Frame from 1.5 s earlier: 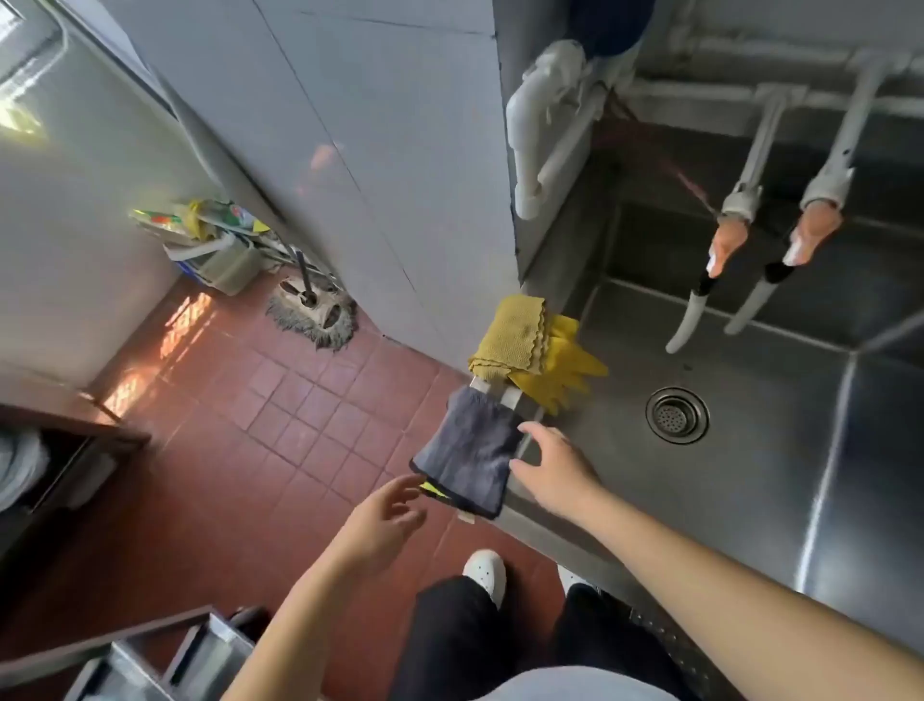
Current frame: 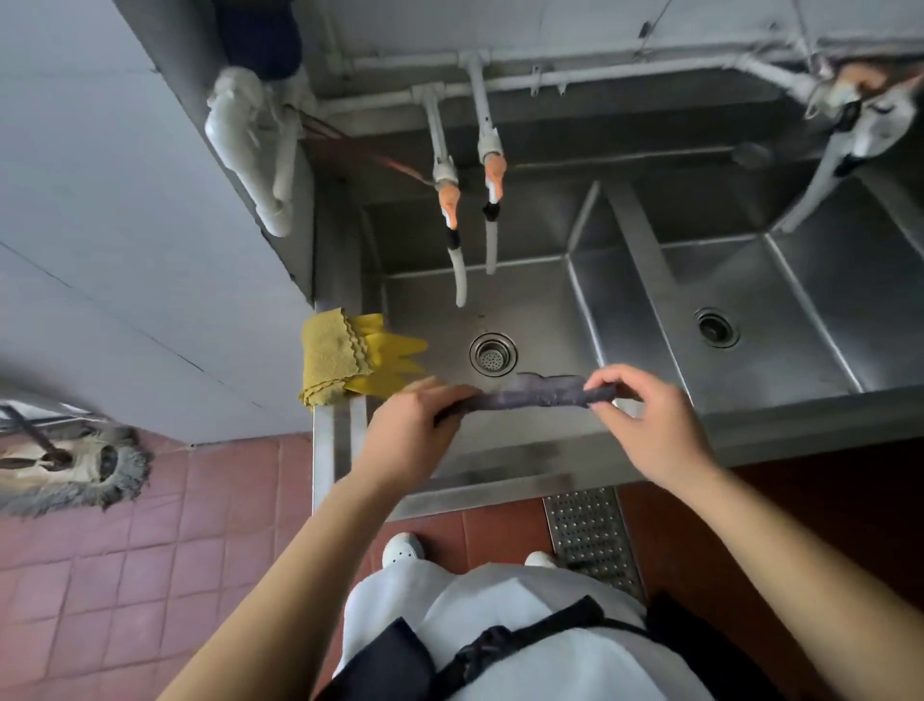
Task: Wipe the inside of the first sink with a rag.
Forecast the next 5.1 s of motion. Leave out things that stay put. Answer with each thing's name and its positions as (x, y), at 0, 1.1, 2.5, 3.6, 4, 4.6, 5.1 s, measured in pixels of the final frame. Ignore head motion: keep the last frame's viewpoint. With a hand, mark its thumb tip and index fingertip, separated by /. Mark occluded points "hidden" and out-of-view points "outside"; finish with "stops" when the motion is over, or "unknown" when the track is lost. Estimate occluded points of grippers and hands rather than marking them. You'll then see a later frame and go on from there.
dark gray rag: (528, 393) (569, 447) (442, 321) (461, 304) (428, 295) (423, 381) (416, 360)
left hand: (457, 414)/(478, 393) (559, 484)/(563, 450) (456, 357)/(440, 328) (471, 313)/(461, 298) (437, 303)/(423, 291) (446, 380)/(423, 373) (432, 370)/(414, 357)
right hand: (591, 407)/(586, 395) (599, 469)/(588, 444) (552, 329)/(547, 318) (533, 365)/(546, 324) stops

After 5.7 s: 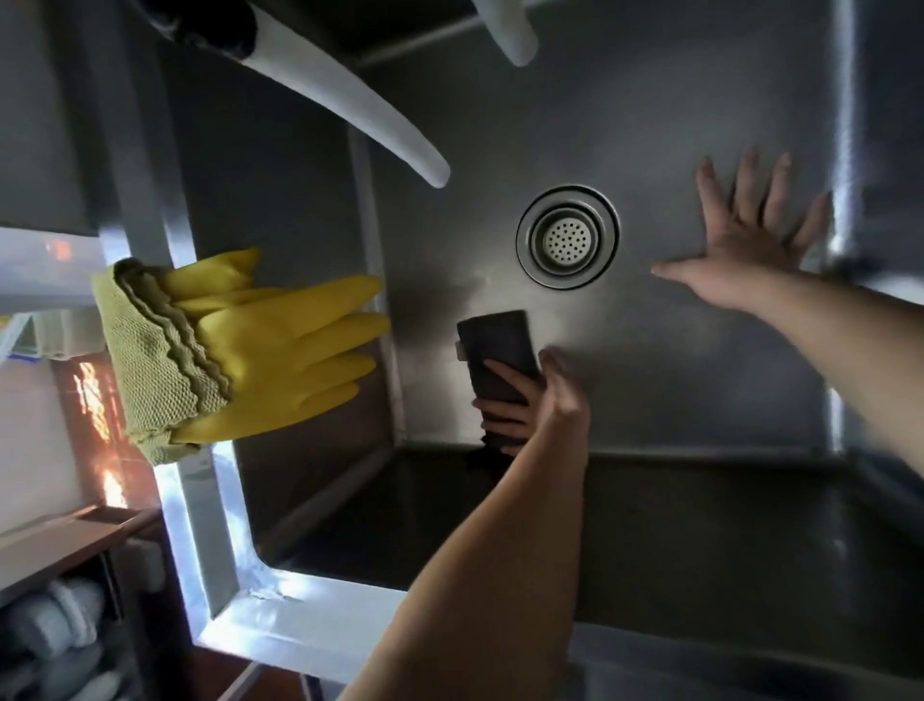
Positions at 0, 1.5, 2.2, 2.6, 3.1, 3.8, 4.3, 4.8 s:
dark gray rag: (502, 376) (609, 153) (757, 202) outside (786, 350) (430, 354) (502, 229) (587, 387)
left hand: (528, 348)/(478, 359) (645, 182)/(630, 124) (756, 250)/(786, 175) (846, 31)/outside (806, 409)/(827, 334) (459, 376)/(437, 322) (553, 246)/(514, 198) (590, 426)/(626, 384)
right hand: (644, 274)/(705, 162) outside outside outside outside (631, 526)/(663, 469) (637, 526)/(665, 462) (615, 504)/(650, 444)

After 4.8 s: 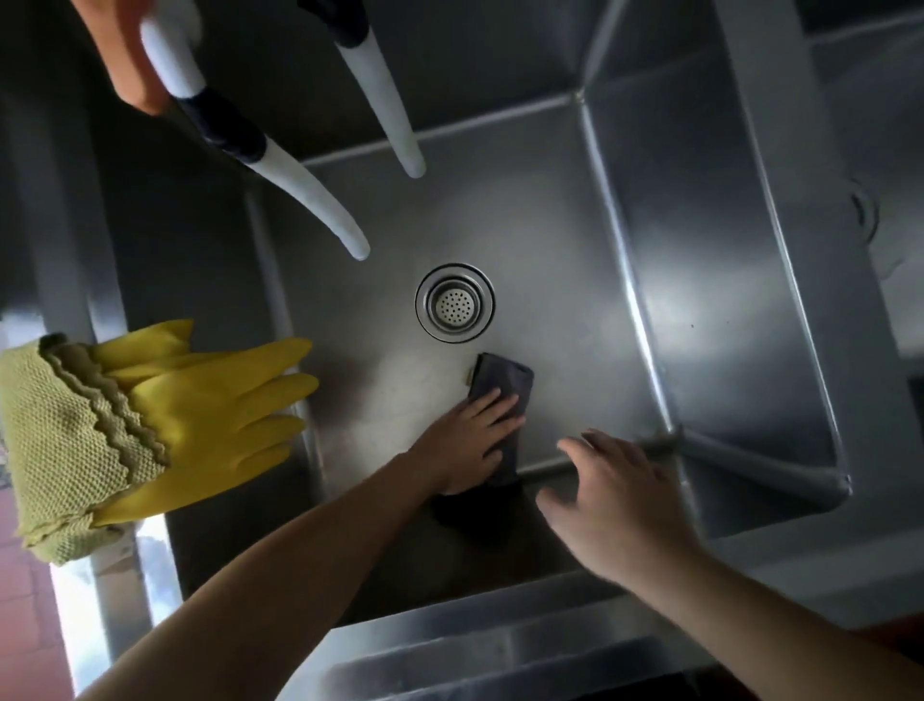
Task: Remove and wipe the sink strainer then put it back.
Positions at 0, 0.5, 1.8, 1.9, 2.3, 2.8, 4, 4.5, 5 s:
dark gray rag: (494, 416) (479, 419) (491, 359) (489, 357) (485, 359) (495, 349) (552, 405) (556, 363) (488, 398)
perforated metal sink strainer: (455, 305) (458, 304) (437, 338) (437, 342) (435, 358) (436, 357) (479, 394) (459, 355) (499, 320)
left hand: (502, 448)/(523, 408) (442, 302)/(418, 270) (439, 371)/(441, 329) (435, 376)/(436, 332) (433, 388)/(424, 336) (443, 389)/(434, 331) (474, 392)/(489, 398) (442, 345)/(471, 385) (507, 346)/(476, 319)
right hand: (537, 484)/(551, 437) (469, 380)/(517, 351) (469, 333)/(486, 339) (466, 334)/(479, 335) (466, 356)/(474, 336) (490, 381)/(454, 361) (497, 398)/(480, 396) (542, 345)/(531, 342) (505, 358)/(483, 352)

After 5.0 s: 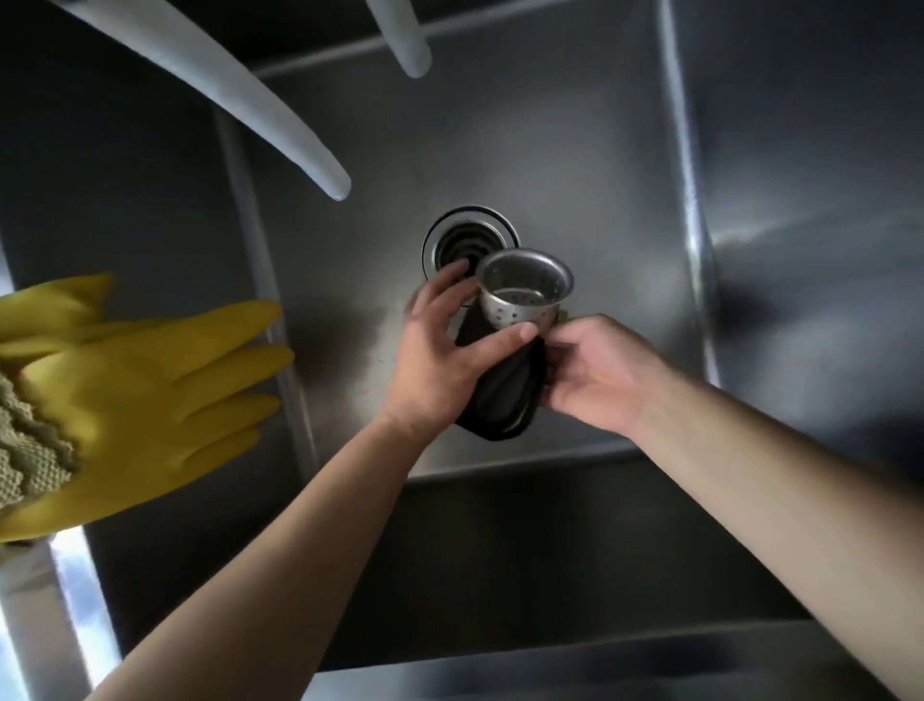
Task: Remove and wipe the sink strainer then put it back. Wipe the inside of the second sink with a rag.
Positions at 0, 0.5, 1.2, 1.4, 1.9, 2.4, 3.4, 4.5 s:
dark gray rag: (502, 379) (566, 323) (578, 331) (578, 331) (578, 331) (559, 341) outside outside
perforated metal sink strainer: (523, 289) (480, 261) (465, 255) stops
left hand: (530, 324)/(494, 283) (487, 294)/(447, 251) (475, 289)/(437, 231) (464, 313)/(395, 239) (455, 341)/(382, 269) (433, 371)/(396, 303) outside/(586, 612) outside
right hand: (527, 336)/(500, 325) (584, 317)/(576, 307) (456, 283)/(458, 215) (460, 282)/(457, 225) (470, 290)/(472, 223) (551, 333)/(570, 313) outside outside

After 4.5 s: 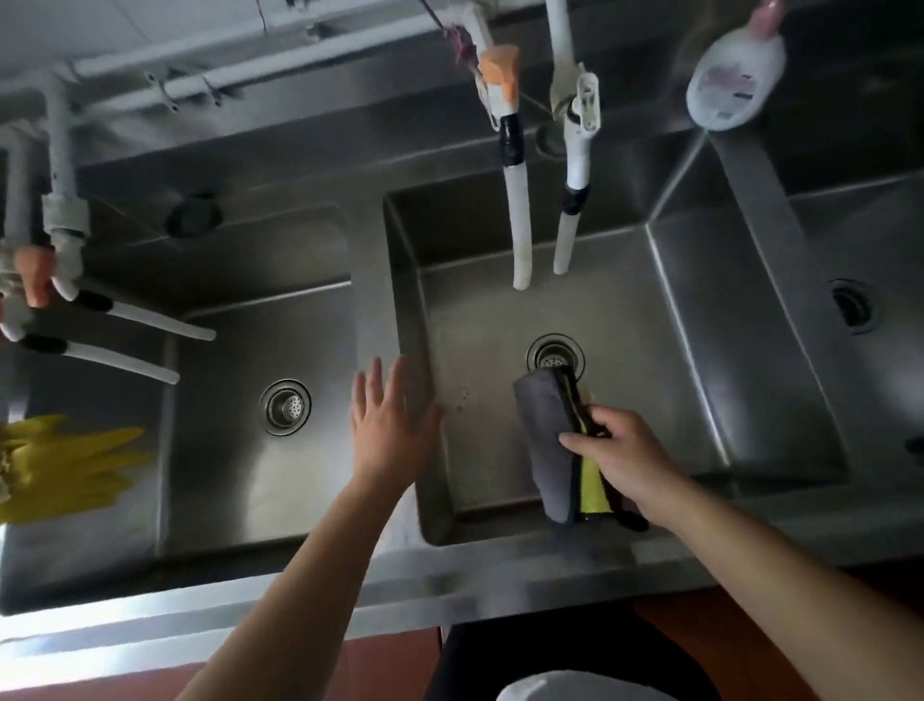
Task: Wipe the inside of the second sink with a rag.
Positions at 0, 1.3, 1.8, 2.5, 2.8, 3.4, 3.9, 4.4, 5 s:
dark gray rag: (566, 448) (470, 288) (491, 411) (491, 444) (483, 372) (423, 295) (439, 428) (477, 449) (603, 418)
left hand: (436, 401)/(398, 355) (418, 389)/(391, 345) (414, 391)/(389, 344) (410, 393)/(390, 343) (409, 391)/(390, 343) (408, 393)/(389, 344) (410, 393)/(392, 343) stops
right hand: (560, 440)/(555, 429) (439, 315)/(437, 289) (508, 428)/(483, 424) (514, 484)/(481, 476) (488, 396)/(466, 379) (426, 288)/(423, 270) (438, 430)/(428, 421) (487, 488)/(458, 477) (584, 447)/(573, 405)

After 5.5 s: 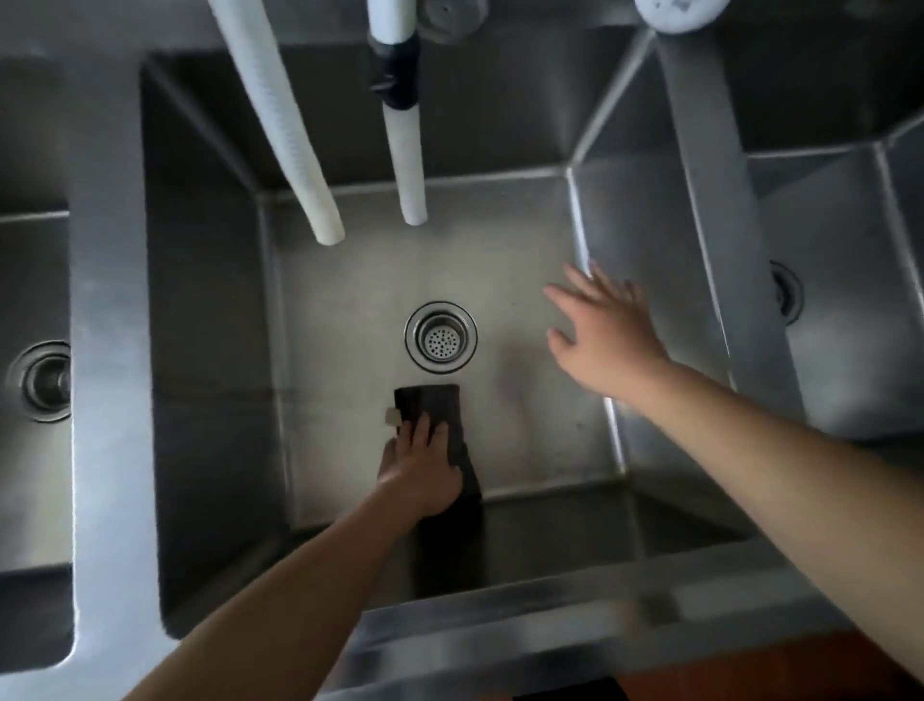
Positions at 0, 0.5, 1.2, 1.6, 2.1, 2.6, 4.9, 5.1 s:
dark gray rag: (433, 441) (319, 342) (358, 230) (463, 216) (525, 239) (388, 255) (539, 122) (576, 188)
left hand: (457, 460)/(440, 416) (335, 340)/(300, 310) (382, 218)/(341, 199) (493, 216)/(457, 186) (534, 270)/(546, 229) (421, 281)/(381, 247) (566, 148)/(573, 133) (555, 209)/(563, 190)
right hand: (550, 330)/(547, 284) (528, 319)/(530, 273) (643, 237)/(627, 209) (657, 225)/(636, 176) (664, 226)/(639, 172) (667, 223)/(642, 176) stops

